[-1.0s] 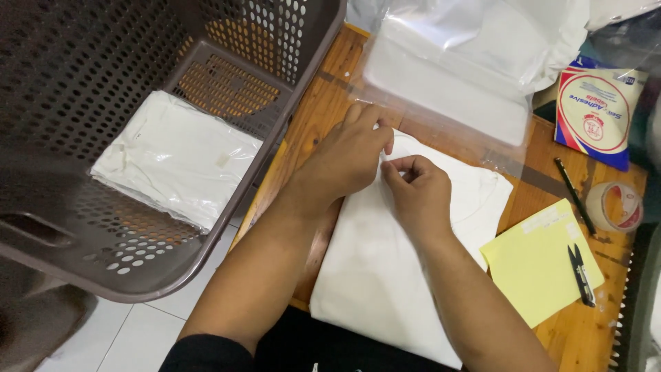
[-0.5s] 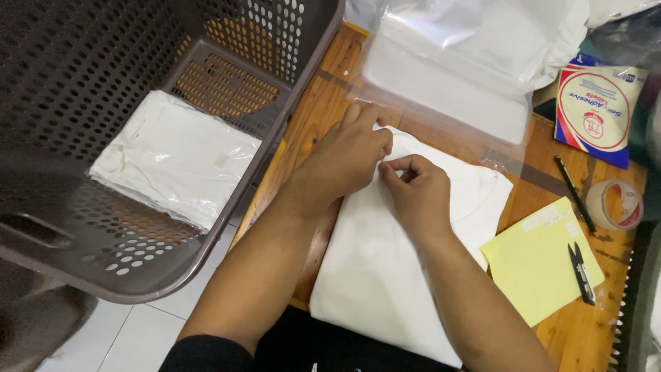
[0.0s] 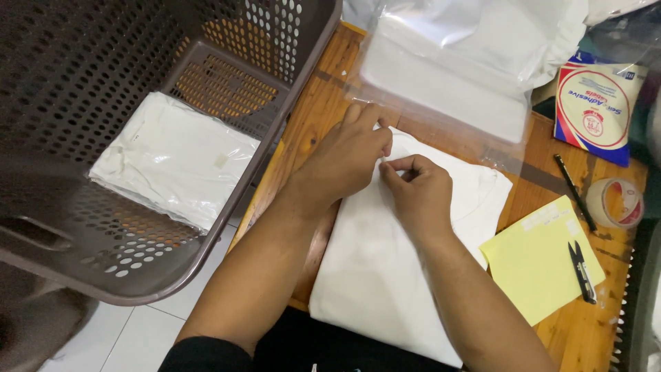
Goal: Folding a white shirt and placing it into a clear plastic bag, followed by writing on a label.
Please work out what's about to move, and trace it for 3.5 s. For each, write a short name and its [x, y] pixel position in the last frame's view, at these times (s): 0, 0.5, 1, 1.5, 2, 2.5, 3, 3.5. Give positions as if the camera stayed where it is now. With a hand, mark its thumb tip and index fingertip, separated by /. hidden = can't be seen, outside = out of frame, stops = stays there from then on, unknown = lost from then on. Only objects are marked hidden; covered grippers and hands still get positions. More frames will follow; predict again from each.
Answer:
left hand: [380, 154]/[377, 161] [382, 152]/[379, 159] [383, 154]/[381, 158] [375, 134]/[381, 130] [376, 137]/[376, 117] [382, 135]/[384, 108] [386, 135]/[388, 109] [376, 134]/[377, 115]
right hand: [381, 170]/[386, 174] [384, 164]/[387, 165] [384, 166]/[388, 168] [392, 167]/[388, 168] [392, 164]/[387, 165] [411, 159]/[395, 168] [397, 162]/[397, 172] [480, 167]/[488, 195]

